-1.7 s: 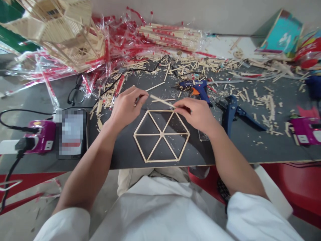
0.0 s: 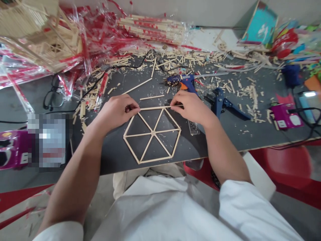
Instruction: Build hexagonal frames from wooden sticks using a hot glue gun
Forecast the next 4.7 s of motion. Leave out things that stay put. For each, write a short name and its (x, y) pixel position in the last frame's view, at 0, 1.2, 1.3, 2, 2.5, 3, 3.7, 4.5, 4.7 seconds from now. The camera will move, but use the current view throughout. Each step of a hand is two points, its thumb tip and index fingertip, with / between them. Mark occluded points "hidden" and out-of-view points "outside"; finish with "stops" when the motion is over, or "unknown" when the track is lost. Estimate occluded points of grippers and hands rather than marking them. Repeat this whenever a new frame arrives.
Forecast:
thin wooden stick: (155, 108) (148, 105) (147, 108) (145, 109) (155, 109) (154, 108) (151, 108) (156, 105) (157, 105)
left hand: (140, 110)/(138, 110) (136, 104)/(136, 106) (136, 104)/(136, 106) (138, 109)/(139, 110) (139, 109)/(138, 110) (139, 109)/(138, 110) (139, 109)/(138, 110) (147, 108)/(149, 107) (146, 107)/(149, 109)
right hand: (172, 107)/(172, 108) (155, 107)/(149, 106) (150, 108)/(146, 110) (147, 109)/(145, 107) (171, 108)/(168, 109) (170, 107)/(167, 108) (166, 108)/(165, 109) (165, 106)/(163, 107) (163, 106)/(161, 107)

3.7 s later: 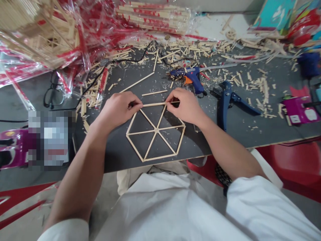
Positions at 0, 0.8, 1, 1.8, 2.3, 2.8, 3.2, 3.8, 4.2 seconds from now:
thin wooden stick: (154, 104) (159, 101) (160, 101) (159, 102) (157, 101) (160, 92) (160, 90) (161, 85) (158, 94)
dark blue cutting pliers: (229, 98) (229, 98) (229, 98) (229, 98) (229, 98) (229, 98) (233, 102) (176, 108) (166, 106)
left hand: (141, 106)/(140, 107) (150, 104)/(151, 103) (149, 104)/(152, 105) (146, 104)/(148, 107) (146, 103)/(147, 106) (144, 100)/(146, 97) (143, 100)/(146, 98) (144, 96)/(147, 89) (148, 102)/(152, 96)
right hand: (169, 104)/(169, 105) (168, 102)/(167, 103) (166, 102)/(164, 103) (165, 101)/(164, 105) (163, 101)/(160, 102) unknown

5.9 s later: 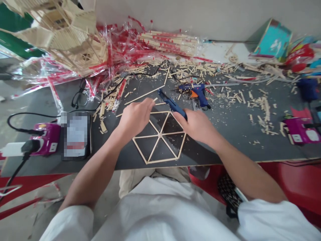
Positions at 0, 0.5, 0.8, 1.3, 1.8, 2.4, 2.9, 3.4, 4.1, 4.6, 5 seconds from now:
thin wooden stick: (155, 100) (156, 110) (159, 112) (148, 95) (142, 90) (145, 92) (147, 94) (147, 94) (148, 94) (148, 95) (151, 96)
dark blue cutting pliers: (173, 106) (231, 100) (230, 107) stops
blue hot glue gun: (197, 92) (197, 92) (197, 92) (198, 89) (179, 95) (172, 99) (173, 100) (179, 98) (192, 97) (200, 95) (202, 95)
left hand: (152, 105)/(151, 108) (153, 112)/(152, 114) (156, 112)/(156, 113) (147, 96)/(149, 101) (142, 92)/(147, 96) (145, 93)/(148, 100) (146, 96)/(148, 102) (147, 96)/(148, 102) (147, 97)/(148, 102) (148, 97)/(148, 102) (152, 98)/(151, 101)
right hand: (174, 113)/(185, 122) (224, 110)/(235, 111) (223, 107)/(238, 105) (198, 99)/(201, 94) (174, 107)/(181, 99) (176, 111)/(174, 101) (177, 110)/(175, 101) (183, 109)/(181, 100) (195, 108)/(195, 103) (203, 107)/(207, 105) (203, 107)/(207, 103)

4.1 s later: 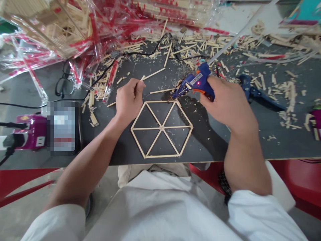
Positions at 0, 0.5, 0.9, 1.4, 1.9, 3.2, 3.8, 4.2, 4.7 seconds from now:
thin wooden stick: (142, 79) (142, 79) (147, 81) (155, 94) (159, 97) (159, 101) stops
blue hot glue gun: (198, 81) (208, 79) (211, 79) (205, 79) (208, 78) stops
left hand: (142, 82)/(144, 89) (142, 82)/(144, 89) (147, 83)/(148, 88) (154, 95)/(156, 92) (147, 92)/(149, 94) (147, 101)/(147, 102) stops
right hand: (201, 96)/(201, 90) (211, 95)/(216, 92) (210, 95)/(217, 90) (198, 83)/(200, 77) (170, 96)/(169, 97) (171, 99)/(170, 100) (173, 98)/(171, 101) (174, 100)/(173, 102) (175, 102)/(174, 104)

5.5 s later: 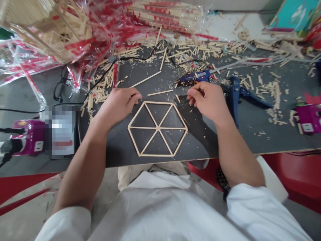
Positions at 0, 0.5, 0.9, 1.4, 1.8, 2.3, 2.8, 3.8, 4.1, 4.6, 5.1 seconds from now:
hexagonal wooden stick frame: (157, 129) (158, 129) (158, 128) (158, 129) (158, 128) (158, 129) (159, 131) (165, 108) stops
left hand: (139, 97)/(142, 101) (145, 105)/(144, 104) (145, 105)/(144, 105) (146, 106)/(145, 105) (146, 105)/(144, 103) (145, 106)/(143, 104) (150, 112)/(146, 102) (145, 116)/(143, 102) (154, 118)/(156, 105) (155, 114)/(155, 106) (153, 114)/(152, 107)
right hand: (184, 89)/(189, 97) (170, 103)/(169, 103) (168, 103)/(167, 106) (168, 103)/(168, 107) (178, 96)/(176, 99) (175, 110)/(178, 110) (177, 109)/(180, 112) (175, 115)/(183, 94) (175, 118)/(178, 104) (175, 117)/(176, 105) (172, 117)/(176, 106)

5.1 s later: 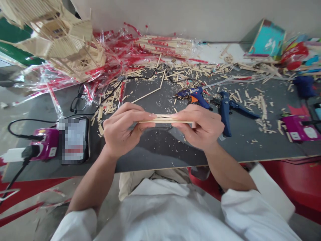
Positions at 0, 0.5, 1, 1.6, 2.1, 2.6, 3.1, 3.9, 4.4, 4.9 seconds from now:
hexagonal wooden stick frame: (164, 120) (166, 119) (168, 118) (164, 111) (155, 112) (159, 120) (160, 119) (162, 108) (165, 107) (157, 92)
left hand: (155, 123)/(155, 118) (156, 122)/(155, 116) (157, 122)/(156, 116) (146, 122)/(142, 107) (148, 122)/(146, 119) (153, 133)/(144, 117) (154, 130)/(146, 120) (132, 100)/(135, 97) (145, 101)/(145, 108) (132, 94)/(136, 99)
right hand: (170, 126)/(172, 117) (176, 126)/(181, 118) (176, 124)/(182, 118) (194, 112)/(200, 103) (173, 121)/(179, 100) (170, 124)/(172, 119) (172, 120)/(172, 116) (190, 93)/(189, 96) (189, 91)/(187, 94) (194, 90)/(183, 96)

